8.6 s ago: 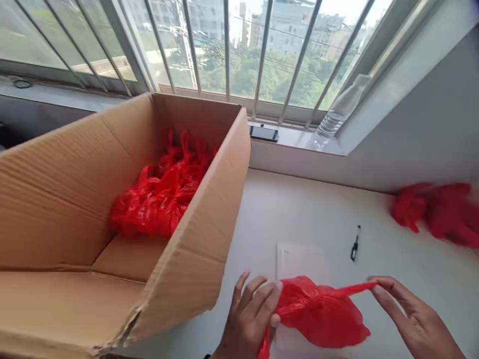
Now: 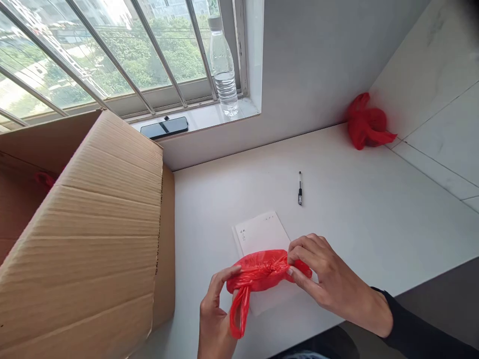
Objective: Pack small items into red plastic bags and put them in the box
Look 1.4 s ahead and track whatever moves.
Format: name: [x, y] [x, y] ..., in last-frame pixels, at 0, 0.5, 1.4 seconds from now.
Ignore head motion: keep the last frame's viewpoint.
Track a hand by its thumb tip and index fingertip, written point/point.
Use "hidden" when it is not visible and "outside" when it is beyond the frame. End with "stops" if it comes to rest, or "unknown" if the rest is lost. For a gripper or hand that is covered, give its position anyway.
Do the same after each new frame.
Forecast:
red plastic bag with small items: [262, 270] [266, 273] [270, 283]
left hand: [244, 290]/[241, 272] [251, 283]/[255, 282] [244, 282]/[244, 284]

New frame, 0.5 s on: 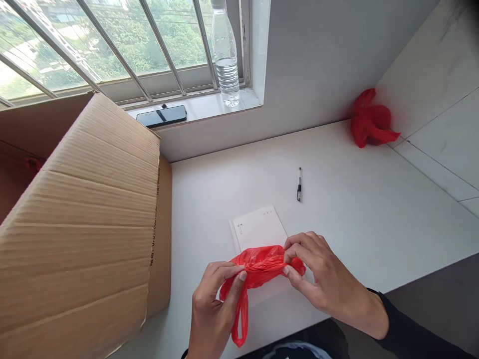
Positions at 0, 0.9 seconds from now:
red plastic bag with small items: [261, 266] [265, 276]
left hand: [246, 276]/[250, 275] [239, 275]/[239, 276]
right hand: [289, 265]/[288, 270] [296, 256]/[292, 261]

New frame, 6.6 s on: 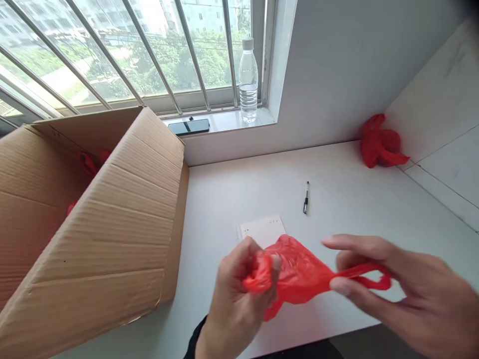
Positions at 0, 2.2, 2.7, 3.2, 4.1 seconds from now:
red plastic bag with small items: [293, 271] [271, 228] [270, 248] [268, 276] [271, 273]
right hand: [336, 279]/[325, 240] [266, 197]/[263, 208] [269, 165]/[263, 171] [265, 261]/[251, 260] [307, 247]/[302, 249]

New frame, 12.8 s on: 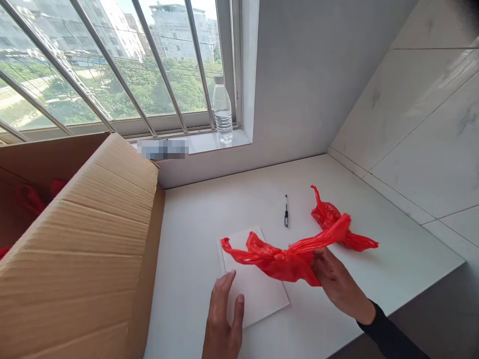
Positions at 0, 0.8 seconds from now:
red plastic bag with long handles: [284, 261] [259, 284]
knotted red plastic bag: [334, 222] [313, 194]
right hand: [312, 261]/[304, 257] [313, 184]/[312, 179]

